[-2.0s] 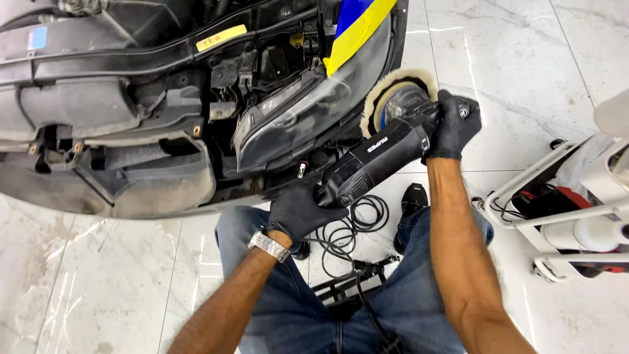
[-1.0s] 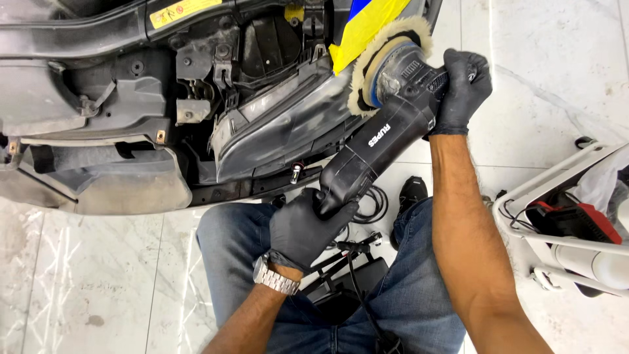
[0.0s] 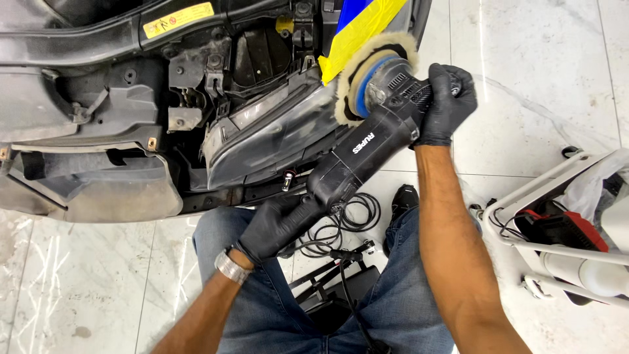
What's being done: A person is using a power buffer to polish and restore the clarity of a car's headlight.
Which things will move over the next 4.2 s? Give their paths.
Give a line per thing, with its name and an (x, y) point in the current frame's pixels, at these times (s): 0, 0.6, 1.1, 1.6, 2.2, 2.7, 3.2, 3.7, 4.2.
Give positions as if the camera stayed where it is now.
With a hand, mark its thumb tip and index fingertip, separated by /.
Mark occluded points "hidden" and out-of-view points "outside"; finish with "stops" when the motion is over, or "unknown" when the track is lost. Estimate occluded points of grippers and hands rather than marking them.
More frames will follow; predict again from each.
black Rupes power buffer with wool pad: (375, 137) (356, 162) (381, 138) (376, 148) (380, 135) (397, 116) (415, 99) (421, 93) (425, 90)
left hand: (312, 206)/(314, 215) (316, 247)/(295, 227) (342, 227)/(321, 218) (343, 236)/(318, 220) (354, 217)/(318, 229) (373, 203)/(342, 214) (394, 182)/(357, 188) (399, 179)/(362, 183) (406, 175)/(368, 181)
right hand: (436, 67)/(443, 74) (413, 102)/(415, 100) (436, 72)/(437, 75) (429, 80)/(431, 83) (435, 69)/(435, 70) (450, 42)/(453, 48) (469, 25)/(469, 27) (474, 19)/(473, 22) (478, 20)/(476, 18)

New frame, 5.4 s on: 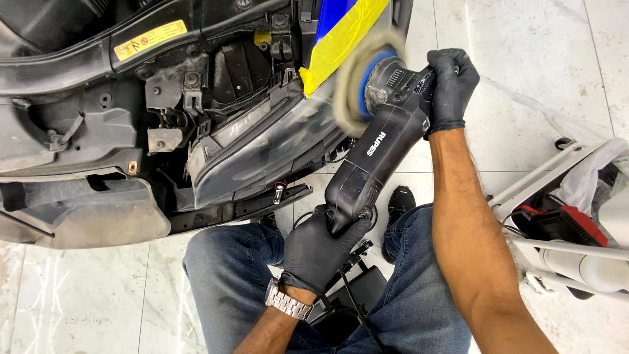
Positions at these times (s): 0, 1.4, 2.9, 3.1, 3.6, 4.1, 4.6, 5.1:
black Rupes power buffer with wool pad: (385, 136) (364, 163) (347, 175) (354, 166) (392, 130) (381, 143) (362, 163) (347, 177)
left hand: (369, 226)/(334, 227) (349, 255)/(319, 264) (329, 263)/(297, 264) (336, 255)/(303, 253) (373, 222)/(333, 220) (360, 236)/(321, 228) (333, 251)/(305, 242) (320, 258)/(292, 253)
right hand: (432, 55)/(433, 58) (407, 86)/(408, 88) (394, 103)/(395, 102) (401, 97)/(401, 96) (438, 52)/(440, 54) (429, 72)/(430, 75) (412, 90)/(412, 93) (396, 105)/(397, 105)

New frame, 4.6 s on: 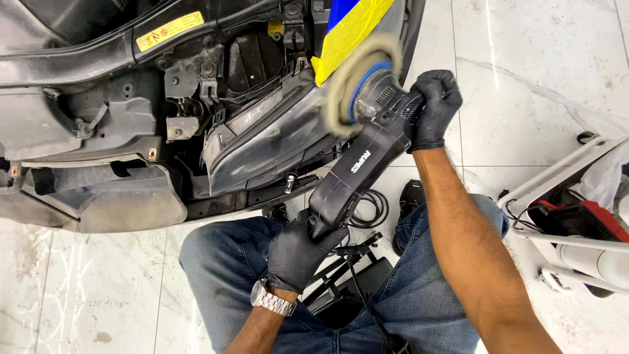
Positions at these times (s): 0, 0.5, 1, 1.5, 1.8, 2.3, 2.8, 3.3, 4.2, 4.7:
black Rupes power buffer with wool pad: (371, 150) (355, 164) (346, 166) (331, 175) (322, 183) (308, 190) (312, 190) (306, 194) (279, 209) (250, 225)
left hand: (340, 237)/(313, 228) (327, 243)/(300, 238) (315, 242)/(288, 233) (294, 248)/(269, 232) (287, 255)/(262, 240) (271, 257)/(249, 246) (274, 252)/(253, 244) (273, 258)/(247, 253) (243, 273)/(220, 265) (223, 286)/(199, 277)
right hand: (421, 77)/(422, 80) (405, 92)/(406, 92) (404, 93)/(403, 100) (392, 110)/(389, 121) (379, 120)/(377, 131) (367, 129)/(364, 140) (369, 128)/(367, 138) (366, 131)/(364, 140) (339, 151)/(337, 162) (304, 171)/(302, 175)

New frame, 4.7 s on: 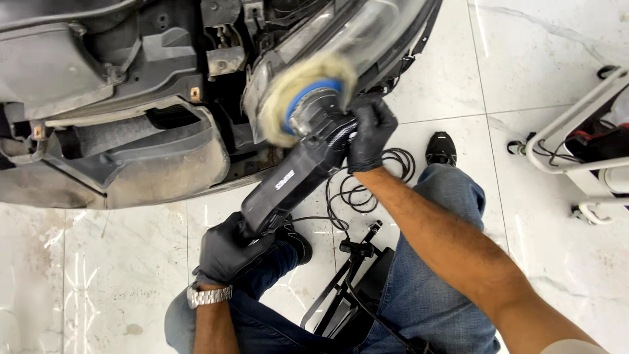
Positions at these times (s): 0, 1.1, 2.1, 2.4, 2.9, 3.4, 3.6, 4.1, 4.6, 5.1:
black Rupes power buffer with wool pad: (300, 168) (316, 152) (274, 176) (270, 180) (284, 170) (309, 151) (308, 152) (326, 148) (350, 133) (365, 123)
left hand: (275, 238)/(248, 232) (281, 222)/(257, 204) (246, 242)/(223, 228) (243, 245)/(220, 232) (253, 237)/(229, 222) (272, 223)/(248, 207) (274, 225)/(249, 209) (289, 217)/(265, 204) (312, 205)/(286, 190) (321, 202)/(294, 188)
right hand: (356, 101)/(354, 106) (384, 90)/(379, 102) (339, 118)/(337, 125) (331, 122)/(329, 130) (346, 107)/(343, 118) (385, 84)/(375, 101) (388, 86)/(375, 102) (407, 78)/(383, 95) (436, 60)/(409, 78) (451, 49)/(422, 68)

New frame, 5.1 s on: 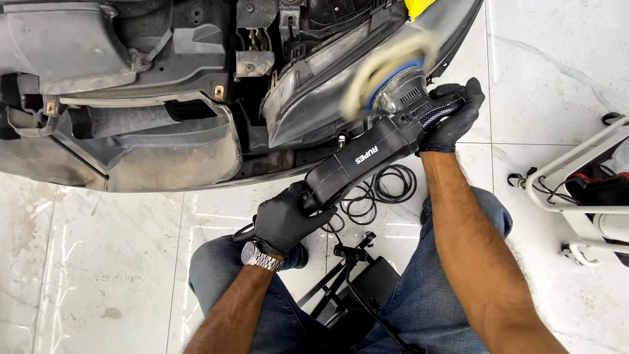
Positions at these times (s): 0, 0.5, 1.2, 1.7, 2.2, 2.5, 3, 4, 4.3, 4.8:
black Rupes power buffer with wool pad: (381, 143) (383, 137) (398, 129) (378, 140) (353, 147) (337, 151) (307, 165) (336, 151) (353, 141) (374, 138)
left hand: (328, 214)/(302, 197) (333, 213)/(305, 189) (344, 205)/(316, 186) (328, 214)/(303, 195) (309, 222)/(287, 197) (298, 227)/(279, 206) (274, 239)/(255, 230) (298, 228)/(268, 225) (314, 221)/(282, 218) (336, 220)/(305, 212)
right hand: (475, 83)/(444, 97) (477, 77)/(447, 93) (490, 68)/(470, 87) (473, 81)/(455, 97) (443, 77)/(430, 95) (419, 71)/(411, 88) (370, 75)/(367, 94) (416, 70)/(406, 85) (440, 56)/(428, 70) (459, 52)/(449, 62)

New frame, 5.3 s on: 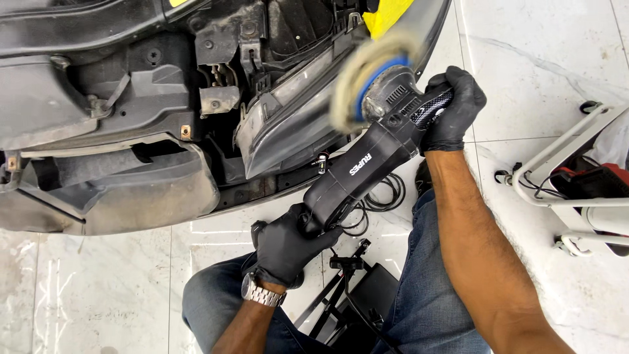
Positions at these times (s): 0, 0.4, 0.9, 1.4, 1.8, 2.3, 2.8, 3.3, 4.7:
black Rupes power buffer with wool pad: (372, 154) (351, 166) (305, 190) (313, 184) (307, 187) (293, 193) (284, 200) (276, 207) (271, 212)
left hand: (339, 235)/(308, 226) (314, 243)/(287, 222) (272, 260)/(247, 242) (274, 252)/(251, 229) (272, 250)/(249, 227) (260, 256)/(241, 232) (252, 260)/(234, 239) (247, 265)/(228, 242) (243, 269)/(222, 251)
right hand: (451, 73)/(443, 79) (434, 90)/(424, 102) (382, 123)/(374, 140) (391, 127)/(382, 141) (383, 135)/(376, 149) (364, 143)/(359, 160) (354, 151)/(353, 164) (342, 157)/(337, 169) (328, 167)/(328, 174)

